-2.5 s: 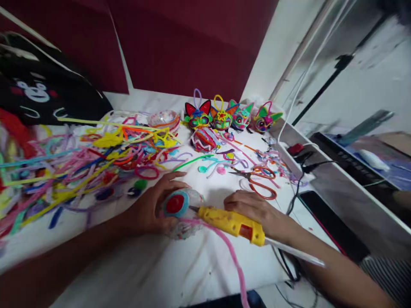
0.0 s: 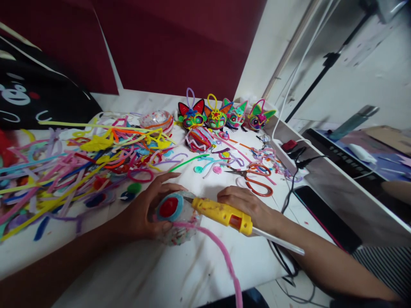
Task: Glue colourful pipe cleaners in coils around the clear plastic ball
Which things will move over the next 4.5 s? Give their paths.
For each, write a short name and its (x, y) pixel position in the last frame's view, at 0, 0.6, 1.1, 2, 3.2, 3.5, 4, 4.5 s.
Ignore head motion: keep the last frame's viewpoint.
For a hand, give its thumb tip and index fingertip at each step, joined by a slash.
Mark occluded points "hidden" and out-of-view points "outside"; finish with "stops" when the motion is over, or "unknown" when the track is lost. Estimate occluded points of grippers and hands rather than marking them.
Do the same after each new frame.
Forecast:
yellow hot glue gun: (222, 214) (224, 220) (224, 226) (222, 232) (224, 227) (223, 235) (222, 236) (220, 239)
long pink pipe cleaner: (225, 252) (226, 252) (227, 252) (218, 256) (226, 250) (217, 256) (214, 259) (209, 262)
right hand: (226, 221)/(217, 210) (226, 225)/(216, 215) (229, 227)/(217, 219) (229, 239)/(215, 224) (229, 234)/(216, 219) (231, 244)/(214, 226) (230, 243)/(213, 228) (228, 249)/(211, 229)

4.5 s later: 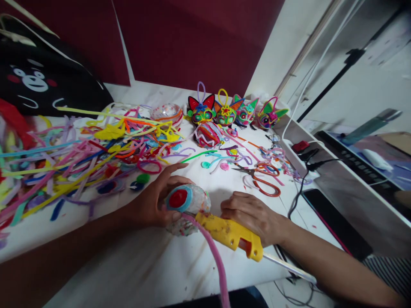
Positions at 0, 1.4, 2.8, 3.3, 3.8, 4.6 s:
yellow hot glue gun: (229, 233) (232, 217) (231, 197) (224, 205) (229, 220) (229, 220)
long pink pipe cleaner: (216, 254) (229, 249) (233, 250) (243, 261) (216, 212) (196, 199)
right hand: (236, 244)/(218, 222) (236, 222)/(225, 211) (233, 203)/(227, 196) (242, 210)/(228, 202) (210, 216)/(203, 216) (195, 199)/(197, 200)

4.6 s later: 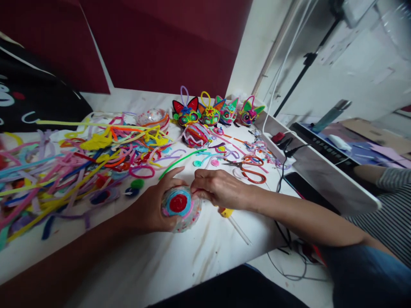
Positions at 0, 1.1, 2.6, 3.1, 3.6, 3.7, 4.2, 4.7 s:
clear plastic ball with red and blue coils: (182, 208) (178, 208) (170, 215) (173, 214) (173, 215) (173, 214) (172, 211) (170, 212)
long pink pipe cleaner: (192, 196) (172, 186) (183, 205) (183, 202) (182, 199) (181, 198) hidden hidden
left hand: (178, 217)/(184, 168) (179, 218)/(183, 165) (172, 227)/(172, 205) (172, 224)/(175, 204) (173, 223)/(180, 199) (172, 222)/(179, 200) (178, 224)/(173, 196) (168, 229)/(177, 194)
right hand: (192, 195)/(193, 196) (189, 190)/(182, 188) (179, 215)/(178, 199) (184, 206)/(183, 204) (183, 204)/(183, 202) (183, 203)/(181, 201) (184, 196)/(183, 197) (184, 202)/(183, 203)

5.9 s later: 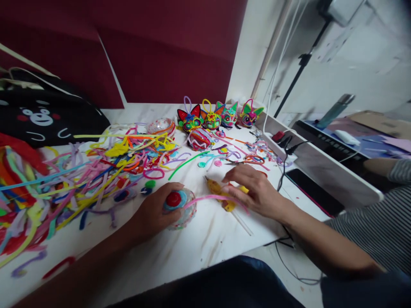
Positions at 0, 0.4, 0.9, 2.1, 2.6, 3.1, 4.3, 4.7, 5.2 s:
yellow hot glue gun: (220, 192) (220, 192) (219, 193) (223, 200) (219, 207) (216, 217) (215, 223) (216, 218) (218, 222)
long pink pipe cleaner: (217, 197) (218, 199) (219, 202) (232, 216) (231, 218) (227, 223) (214, 232) (223, 227) (210, 236)
left hand: (179, 209)/(182, 190) (180, 207)/(182, 189) (181, 209)/(179, 186) (186, 215)/(179, 178) stops
right hand: (223, 192)/(220, 186) (241, 204)/(228, 188) (232, 197)/(223, 190) (229, 209)/(216, 201) (229, 218)/(214, 208) (229, 225)/(215, 212) (231, 232)/(216, 218) (231, 226)/(218, 215) (231, 232)/(215, 218)

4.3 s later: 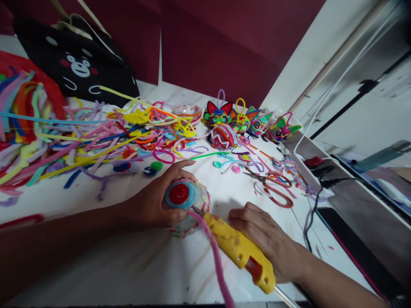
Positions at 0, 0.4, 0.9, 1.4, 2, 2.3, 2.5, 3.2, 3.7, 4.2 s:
yellow hot glue gun: (238, 247) (239, 238) (237, 247) (237, 250) (237, 249) (237, 249) (237, 248) (239, 245) (238, 238) (236, 235)
long pink pipe cleaner: (216, 252) (232, 251) (211, 256) (206, 257) (207, 257) (208, 257) (210, 257) (205, 259) (206, 265) (206, 264)
left hand: (183, 214)/(194, 165) (186, 213)/(194, 165) (188, 213)/(194, 165) (187, 213)/(195, 166) (187, 212)/(195, 166) (185, 213)/(194, 164) (185, 214)/(194, 164) (181, 217)/(193, 165) (182, 222)/(197, 167) (180, 224)/(196, 167)
right hand: (248, 266)/(224, 234) (248, 255)/(227, 231) (245, 265)/(223, 234) (244, 269)/(222, 234) (248, 271)/(224, 236) (246, 271)/(225, 237) (247, 270)/(226, 237) (249, 262)/(229, 236) (241, 250)/(229, 230) (239, 246)/(227, 227)

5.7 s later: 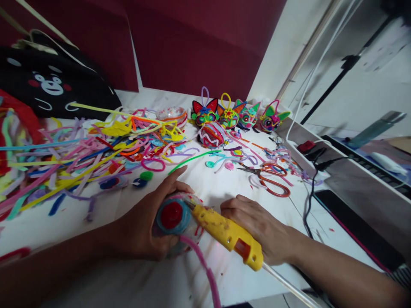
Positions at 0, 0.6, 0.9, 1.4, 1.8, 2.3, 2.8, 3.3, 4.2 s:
yellow hot glue gun: (227, 234) (227, 228) (227, 229) (227, 227) (227, 228) (229, 231) (233, 238) (240, 251) (242, 253)
long pink pipe cleaner: (208, 270) (209, 268) (209, 270) (214, 265) stops
right hand: (231, 246)/(220, 230) (232, 244)/(219, 224) (235, 246)/(220, 227) (232, 242)/(221, 226) (230, 240)/(222, 228) (232, 246)/(224, 231) (237, 250)/(226, 234) (243, 261)/(231, 242) (248, 265)/(235, 243)

